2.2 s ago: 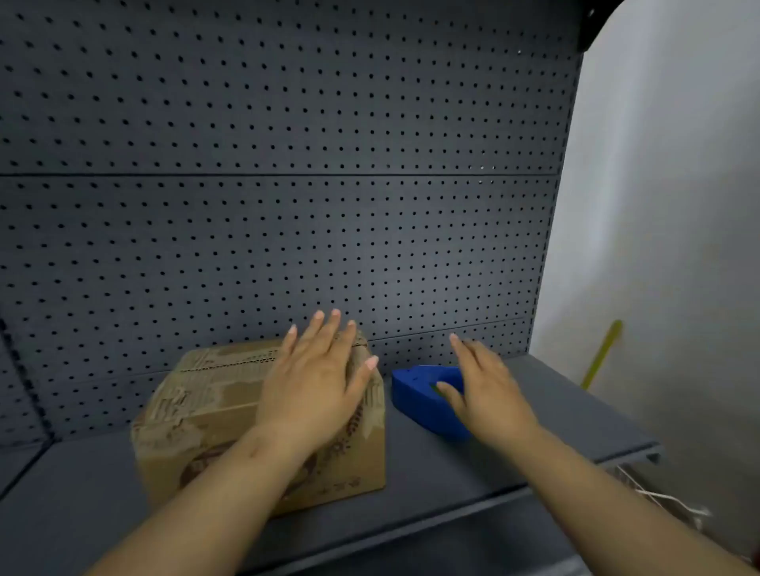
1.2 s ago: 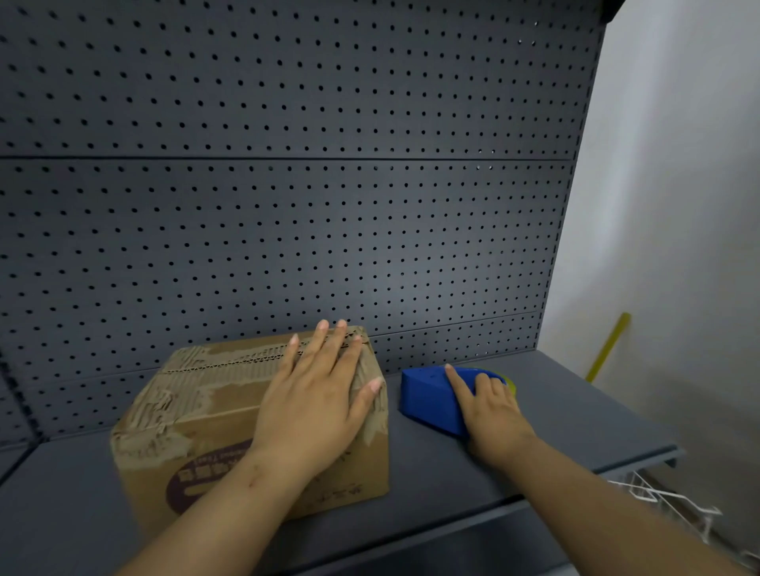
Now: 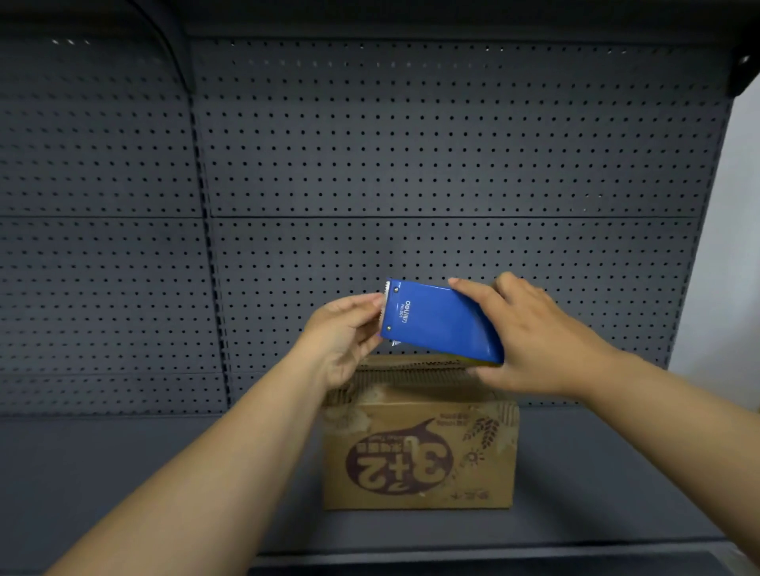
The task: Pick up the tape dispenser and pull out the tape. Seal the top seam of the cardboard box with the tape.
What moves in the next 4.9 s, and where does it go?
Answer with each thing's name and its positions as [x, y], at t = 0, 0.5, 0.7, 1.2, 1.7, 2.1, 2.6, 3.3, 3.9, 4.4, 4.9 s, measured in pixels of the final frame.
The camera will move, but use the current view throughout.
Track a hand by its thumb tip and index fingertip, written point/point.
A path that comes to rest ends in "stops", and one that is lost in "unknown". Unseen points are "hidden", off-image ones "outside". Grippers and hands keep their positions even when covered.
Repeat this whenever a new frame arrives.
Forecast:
blue tape dispenser with yellowish tape roll: [449, 322] [388, 320] [384, 318] [391, 295] [441, 309] [434, 339] [429, 340] [430, 339] [438, 340] [449, 337] [489, 333]
left hand: [382, 304]/[387, 300] [336, 305]/[336, 304] [329, 298]/[330, 298] [331, 276]/[330, 274] [313, 298]/[313, 296] [325, 364]/[324, 364] [322, 387]/[331, 387] [381, 366]/[379, 351] [380, 364]/[383, 350] [385, 360]/[383, 351] [387, 362]/[381, 352]
right hand: [464, 368]/[447, 272] [426, 347]/[387, 269] [420, 351]/[386, 268] [429, 335]/[401, 244] [472, 350]/[443, 264] [466, 364]/[418, 293] [464, 363]/[407, 301] [452, 355]/[398, 303] [467, 360]/[407, 319] [481, 362]/[419, 316] [524, 360]/[467, 312]

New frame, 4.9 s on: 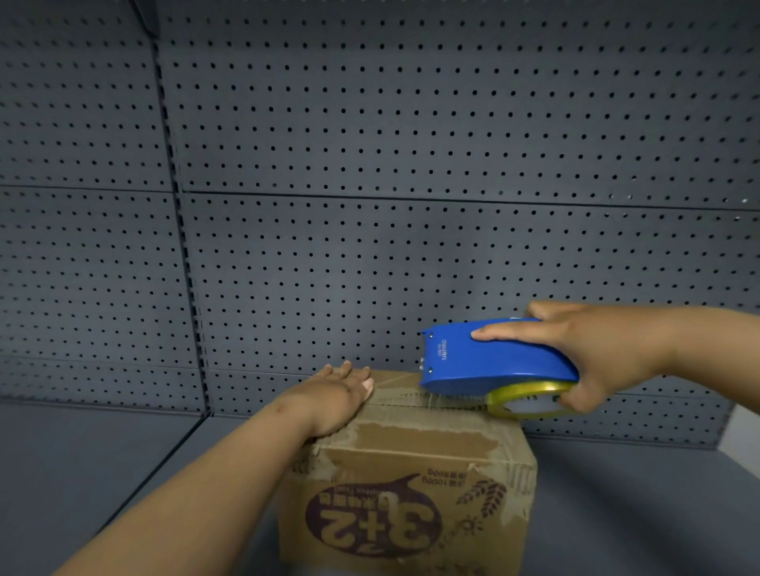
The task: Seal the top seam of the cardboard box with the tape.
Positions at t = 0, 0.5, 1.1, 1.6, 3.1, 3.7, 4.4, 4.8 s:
blue tape dispenser with yellowish tape roll: [501, 362] [553, 392] [550, 390] [604, 408] [623, 432] [636, 436] [614, 322] [604, 312]
left hand: [372, 380]/[370, 363] [372, 387]/[367, 360] [448, 385]/[442, 364] [449, 390]/[440, 367] [449, 394]/[442, 368] [450, 393]/[443, 367] [555, 412]/[552, 392] [572, 431]/[528, 461]
right hand: [549, 400]/[474, 330] [595, 418]/[521, 355] [577, 403]/[502, 357] [632, 446]/[576, 365] [647, 443]/[553, 408] [666, 445]/[575, 426] [615, 349]/[587, 280] [605, 343]/[579, 271]

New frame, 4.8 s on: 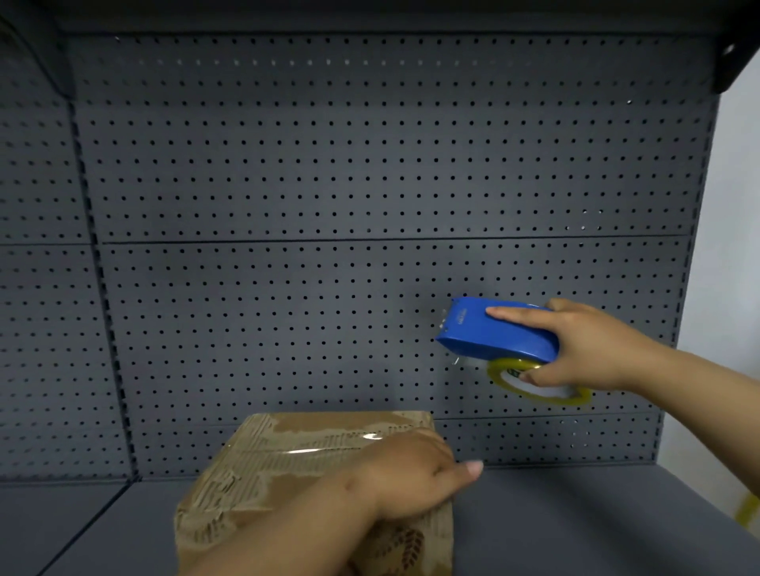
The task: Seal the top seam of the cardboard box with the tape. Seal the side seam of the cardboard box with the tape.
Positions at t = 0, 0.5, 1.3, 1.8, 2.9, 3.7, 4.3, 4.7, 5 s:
blue tape dispenser with yellowish tape roll: [506, 338] [350, 317] [77, 384] outside [8, 507] [79, 500] [90, 507] [74, 519] outside
left hand: [482, 462]/[451, 497] [299, 294]/[318, 315] [171, 317]/[168, 326] [145, 374]/[164, 366] [241, 381]/[250, 381] [273, 408]/[286, 407] [227, 433]/[284, 426] [224, 434]/[284, 437] [231, 426]/[284, 434]
right hand: [511, 369]/[481, 301] [348, 356]/[337, 279] [97, 460]/[43, 340] outside outside/[39, 430] [45, 573]/[110, 434] outside/[129, 442] outside/[112, 452] outside/[81, 513]

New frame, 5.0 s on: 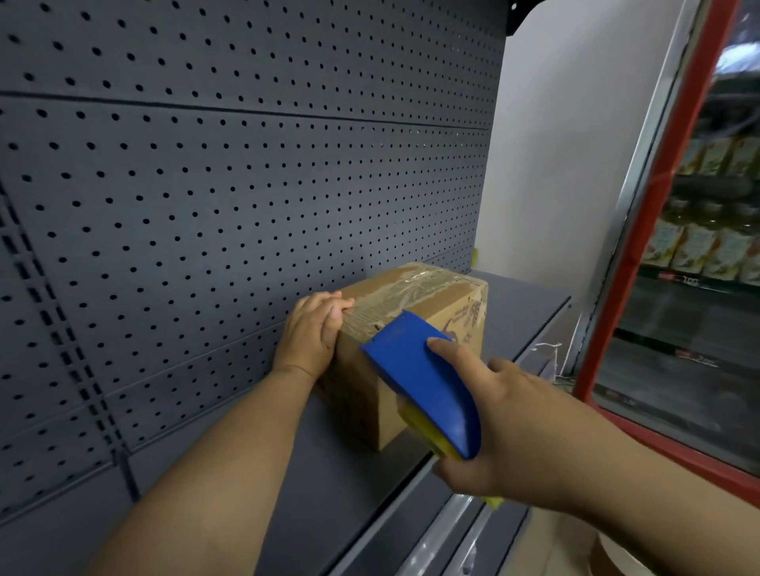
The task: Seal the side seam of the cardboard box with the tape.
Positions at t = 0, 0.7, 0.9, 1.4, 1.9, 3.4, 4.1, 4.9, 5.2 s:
blue tape dispenser with yellowish tape roll: [427, 385] [462, 403] [447, 402] [497, 444] [474, 442] [535, 362] [523, 260] [494, 204] [504, 189]
left hand: [331, 302]/[348, 303] [355, 300]/[353, 291] [368, 306]/[350, 298] [361, 313]/[345, 298] [358, 314]/[346, 297] [418, 323]/[363, 290] [323, 278]/[304, 282] [306, 251]/[294, 275] [388, 198]/[393, 230]
right hand: [426, 463]/[422, 328] [445, 469]/[428, 356] [439, 477]/[421, 358] [507, 528]/[476, 394] [459, 459]/[424, 374] [528, 393]/[498, 312] [516, 293]/[502, 212] [489, 235]/[481, 166] [502, 221]/[496, 152]

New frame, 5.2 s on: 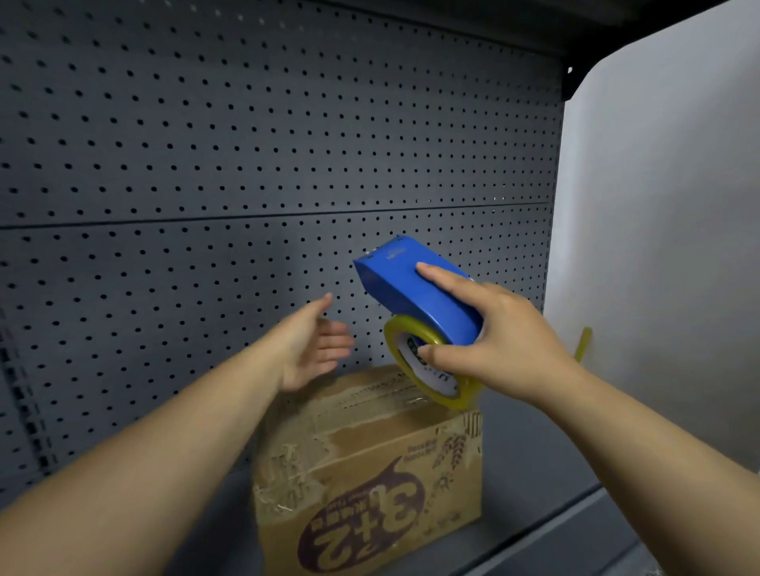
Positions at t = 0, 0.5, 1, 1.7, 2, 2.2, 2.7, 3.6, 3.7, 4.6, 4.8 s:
blue tape dispenser with yellowish tape roll: [423, 306] [490, 307] [548, 326] [578, 367] [519, 375] [505, 379] [499, 396] [542, 436] [557, 448] [581, 521] [581, 501]
left hand: [335, 298]/[355, 330] [414, 281]/[420, 277] [445, 280]/[448, 275] [430, 270]/[427, 276] [423, 313]/[417, 322] [422, 337]/[415, 347] [404, 361]/[400, 372] [433, 366]/[429, 377] [435, 367]/[428, 379] [444, 362]/[417, 356] [445, 372]/[424, 376]
right hand: [416, 349]/[413, 258] [460, 361]/[461, 264] [516, 380]/[518, 278] [540, 423]/[541, 319] [491, 409]/[494, 330] [481, 411]/[482, 337] [478, 417]/[480, 353] [515, 473]/[505, 379] [532, 489]/[518, 389] [558, 560]/[520, 450] [545, 512]/[509, 427]

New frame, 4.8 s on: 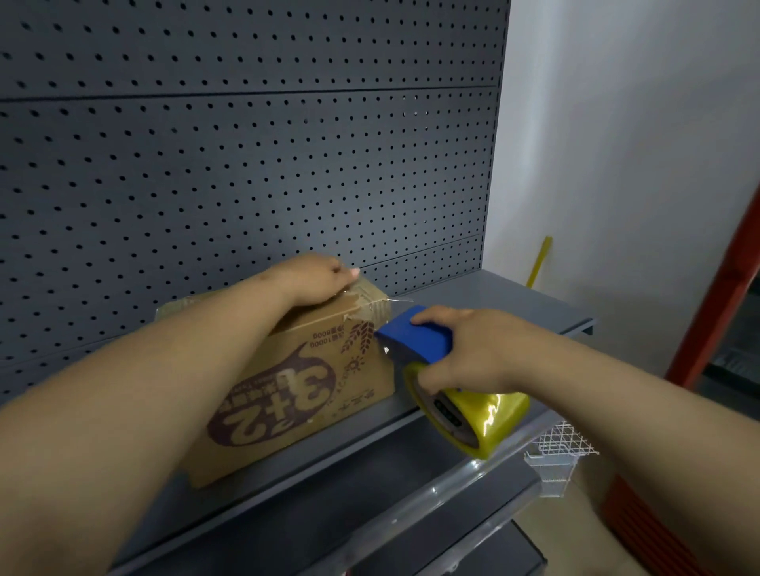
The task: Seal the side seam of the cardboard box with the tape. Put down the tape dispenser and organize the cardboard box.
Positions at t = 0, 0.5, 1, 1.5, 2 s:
blue tape dispenser with yellowish tape roll: [439, 362] [449, 416] [464, 288] [417, 298] [414, 314]
left hand: [356, 267]/[343, 274] [355, 282]/[344, 268] [352, 264]/[336, 269] [315, 268]/[300, 282] [245, 275]/[248, 290]
right hand: [414, 376]/[400, 309] [411, 412]/[400, 380] [437, 322]/[438, 256] [406, 332]/[388, 297] [398, 271]/[398, 256]

